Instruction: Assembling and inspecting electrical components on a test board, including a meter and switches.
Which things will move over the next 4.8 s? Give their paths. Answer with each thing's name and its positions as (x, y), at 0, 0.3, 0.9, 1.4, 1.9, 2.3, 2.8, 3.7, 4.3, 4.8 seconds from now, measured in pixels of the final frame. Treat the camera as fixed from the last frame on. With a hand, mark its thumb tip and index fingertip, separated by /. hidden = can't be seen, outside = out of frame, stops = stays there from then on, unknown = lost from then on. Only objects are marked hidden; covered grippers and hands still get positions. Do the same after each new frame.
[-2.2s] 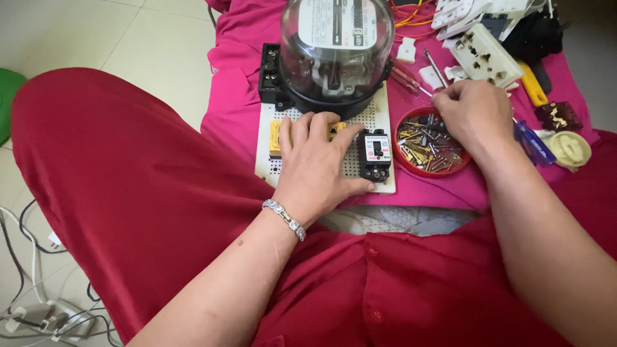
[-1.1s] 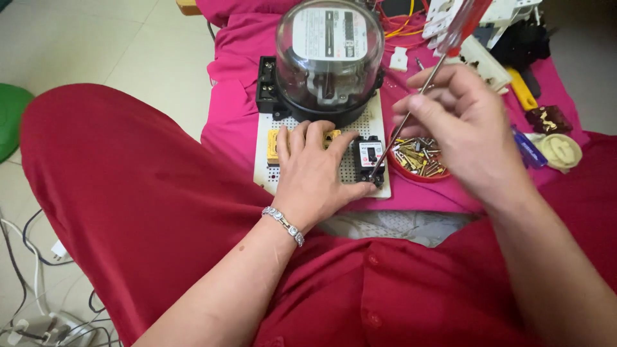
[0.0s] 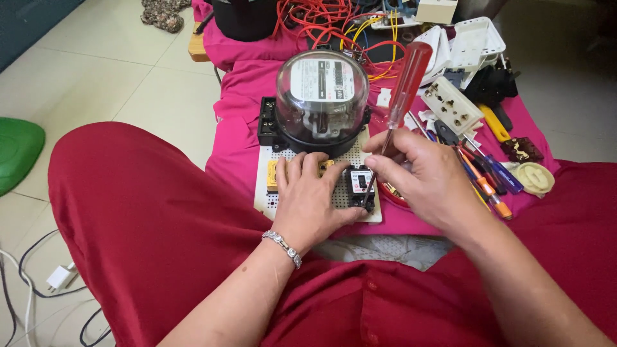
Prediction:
red-handled screwdriver: (392, 128) (387, 135) (399, 135) (411, 134) (445, 118) (454, 133) (432, 153) (418, 156) (400, 166) (392, 171)
left hand: (360, 212)/(343, 163) (362, 213)/(343, 164) (362, 212)/(344, 165) (362, 213)/(344, 164) (363, 215)/(343, 162) (370, 208)/(361, 182) (367, 205)/(359, 203) (374, 193)/(363, 198) (366, 182)/(359, 186) (367, 177)/(363, 178)
right hand: (374, 166)/(370, 154) (374, 177)/(374, 174) (379, 177)/(365, 168) (381, 176)/(370, 157) (409, 163)/(394, 116) (441, 142)/(428, 128) (418, 154)/(412, 150) (403, 157)/(397, 157) (386, 168)/(382, 169) (371, 185)/(370, 172)

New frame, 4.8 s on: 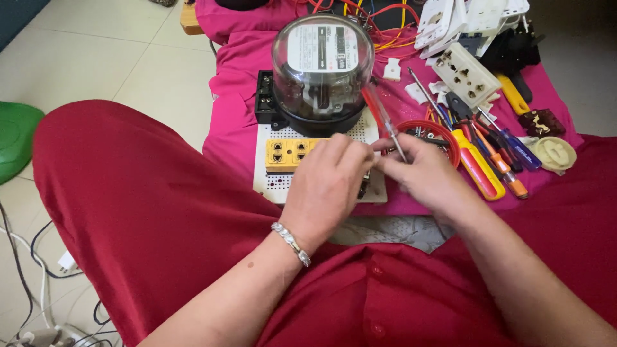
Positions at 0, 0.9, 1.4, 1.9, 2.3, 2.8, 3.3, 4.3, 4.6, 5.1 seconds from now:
red-handled screwdriver: (399, 150) (465, 139) (455, 147) (459, 144) (458, 143) (430, 157) (412, 158) (425, 157) stops
left hand: (371, 157)/(367, 159) (354, 155)/(356, 136) (352, 158)/(356, 139) (351, 157)/(355, 141) (350, 155)/(354, 142) (362, 162)/(373, 144) (361, 158)/(364, 145) (347, 188)/(348, 180) stops
right hand: (377, 166)/(376, 152) (438, 156)/(439, 154) (453, 158)/(456, 157) (448, 154)/(463, 155) (445, 154)/(462, 159) (417, 150)/(413, 167) (398, 151)/(391, 159) (408, 143)/(397, 149) stops

